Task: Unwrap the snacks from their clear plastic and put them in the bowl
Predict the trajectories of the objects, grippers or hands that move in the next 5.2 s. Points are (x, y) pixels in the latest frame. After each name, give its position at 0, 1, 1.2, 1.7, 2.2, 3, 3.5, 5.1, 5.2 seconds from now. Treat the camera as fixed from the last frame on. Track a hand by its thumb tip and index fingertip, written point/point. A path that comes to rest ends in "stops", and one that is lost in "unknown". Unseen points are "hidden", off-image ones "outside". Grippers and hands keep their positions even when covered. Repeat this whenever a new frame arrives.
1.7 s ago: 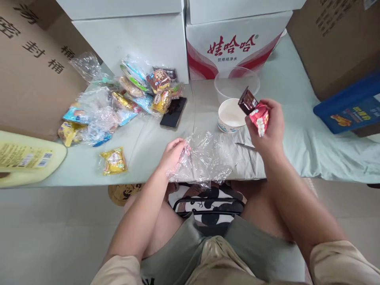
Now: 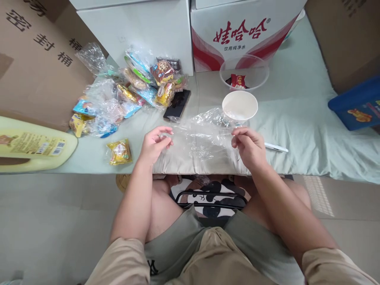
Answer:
clear plastic wrap: (203, 140) (201, 176) (207, 173) (212, 150) (205, 142) (206, 150) (211, 149) hidden hidden
left hand: (173, 138)/(169, 127) (194, 137)/(192, 137) (177, 121)/(184, 126) (210, 142)/(208, 133) (193, 142)/(194, 138) (200, 141)/(197, 136) (187, 140)/(189, 142) (201, 142)/(202, 146) (198, 140)/(200, 144)
right hand: (236, 135)/(232, 135) (200, 171)/(199, 166) (207, 160)/(214, 165) (213, 139)/(217, 144) (223, 142)/(216, 143) (215, 144)/(216, 139) (244, 133)/(227, 143) (227, 110)/(231, 111) (225, 107)/(229, 107)

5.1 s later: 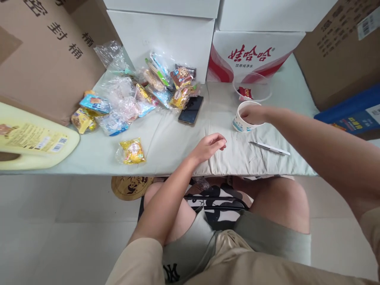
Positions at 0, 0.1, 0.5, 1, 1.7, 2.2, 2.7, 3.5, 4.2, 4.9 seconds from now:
yellow and brown snack packets: (182, 76) (182, 76) (180, 78) (222, 83) (218, 136) (222, 134) (219, 135) (214, 133) (216, 140) (217, 141)
clear plastic wrap: (182, 76) (182, 76) (180, 78) (223, 79) (218, 136) (223, 134) (220, 135) (215, 133) (217, 140) (218, 141)
slim white utility knife: (270, 148) (270, 148) (270, 148) (265, 147) (260, 145) (237, 141) (238, 138) (247, 139) (256, 142) (258, 142)
left hand: (227, 140)/(225, 145) (225, 138)/(223, 143) (217, 139)/(214, 142) (204, 128)/(204, 128) (222, 136)/(217, 125) (226, 140)/(219, 128) (224, 141)/(220, 130) (217, 136)/(216, 126) (220, 139)/(218, 132) (220, 137)/(221, 133)
right hand: (239, 115)/(244, 116) (239, 113)/(244, 113) (181, 98)/(177, 81) (219, 86)/(219, 77) (261, 143)/(257, 138) (240, 145)/(235, 145) (239, 142)/(233, 138) (237, 144)/(232, 141) (236, 146)/(234, 143) (230, 151)/(226, 144)

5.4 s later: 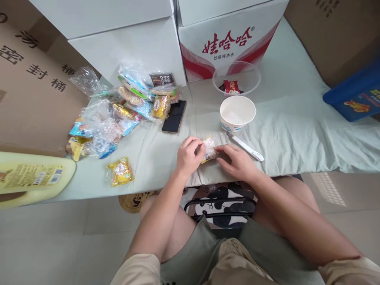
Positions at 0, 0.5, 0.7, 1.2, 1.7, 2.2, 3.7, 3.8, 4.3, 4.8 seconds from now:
clear plastic wrap: (207, 148) (196, 143) (195, 143) (198, 141) (194, 142) (200, 149) (202, 149) (203, 147) (204, 143) (211, 143)
left hand: (202, 145)/(204, 148) (191, 136)/(188, 141) (183, 135)/(180, 139) (188, 140)/(180, 132) (179, 143)/(175, 130) (180, 141)/(182, 143) (199, 146)/(197, 142) (198, 145)/(197, 141) (195, 142)/(194, 140) (193, 142)/(196, 138)
right hand: (218, 159)/(214, 152) (215, 159)/(214, 160) (223, 155)/(218, 155) (222, 154)/(225, 157) (221, 151)/(215, 150) (227, 159)/(221, 160) (217, 155)/(208, 148) (217, 154)/(208, 148) (215, 153)/(210, 147) (219, 160)/(216, 162)

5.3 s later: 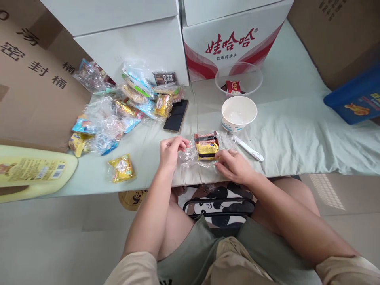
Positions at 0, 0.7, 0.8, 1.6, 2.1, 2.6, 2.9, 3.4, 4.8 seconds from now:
yellow and brown snack packets: (207, 147) (210, 148) (210, 148) (218, 152) (234, 148) (211, 151) (219, 146) (257, 100) (245, 79)
clear plastic wrap: (203, 154) (211, 156) (211, 158) (204, 158) (204, 158) (198, 161) (200, 156) (202, 157) (208, 153)
left hand: (181, 136)/(184, 147) (203, 151)/(198, 144) (202, 150)/(198, 145) (196, 136)/(196, 142) (187, 133)/(188, 139) (196, 137)/(194, 143) (191, 134)/(190, 139) (179, 133)/(181, 137) (187, 136)/(180, 134)
right hand: (215, 163)/(213, 163) (226, 148)/(224, 135) (227, 147)/(223, 140) (214, 156)/(212, 144) (226, 150)/(228, 143) (207, 159)/(206, 140) (213, 153)/(216, 137) (243, 99)/(249, 86) (238, 142)/(243, 127)

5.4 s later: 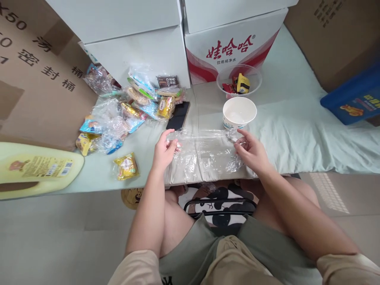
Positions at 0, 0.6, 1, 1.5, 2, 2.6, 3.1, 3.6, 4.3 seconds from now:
clear plastic wrap: (204, 154) (204, 158) (207, 166) (210, 172) (209, 149) (207, 152) (213, 167) (210, 161) (206, 164)
left hand: (179, 140)/(174, 131) (177, 143)/(173, 148) (184, 140)/(180, 144) (195, 135)/(198, 142) (189, 137)/(196, 132) (206, 146)/(206, 145) (200, 152)/(198, 150) (194, 139)/(202, 144) (201, 146)/(199, 143)
right hand: (233, 143)/(234, 131) (238, 147)/(239, 149) (238, 148)/(233, 154) (208, 163)/(211, 165) (217, 146)/(218, 149) (214, 147)/(212, 143) (222, 144)/(220, 151) (218, 150)/(217, 141) (215, 152)/(213, 145)

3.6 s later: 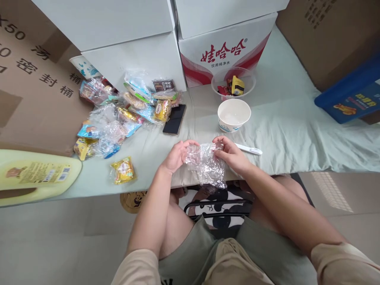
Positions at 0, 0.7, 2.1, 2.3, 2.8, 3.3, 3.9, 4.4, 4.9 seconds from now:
clear plastic wrap: (205, 163) (202, 166) (204, 161) (210, 160) (206, 153) (207, 156) (205, 153) (191, 159) (192, 161)
slim white utility knife: (247, 149) (247, 149) (247, 149) (247, 149) (247, 149) (247, 149) (247, 149) (247, 149) (229, 153)
left hand: (189, 142)/(198, 147) (196, 149)/(195, 146) (196, 145)/(191, 138) (201, 151)/(199, 148) (201, 150)/(199, 149) (189, 149)/(190, 146) (192, 145)/(190, 148) (184, 143)/(184, 146) (185, 143)/(184, 147)
right hand: (213, 152)/(213, 144) (211, 155)/(209, 147) (213, 149)/(216, 146) (217, 147)/(218, 144) (213, 148)/(216, 149) (221, 146)/(220, 146) (223, 149)/(219, 145) (235, 150)/(231, 142) (229, 154)/(224, 148)

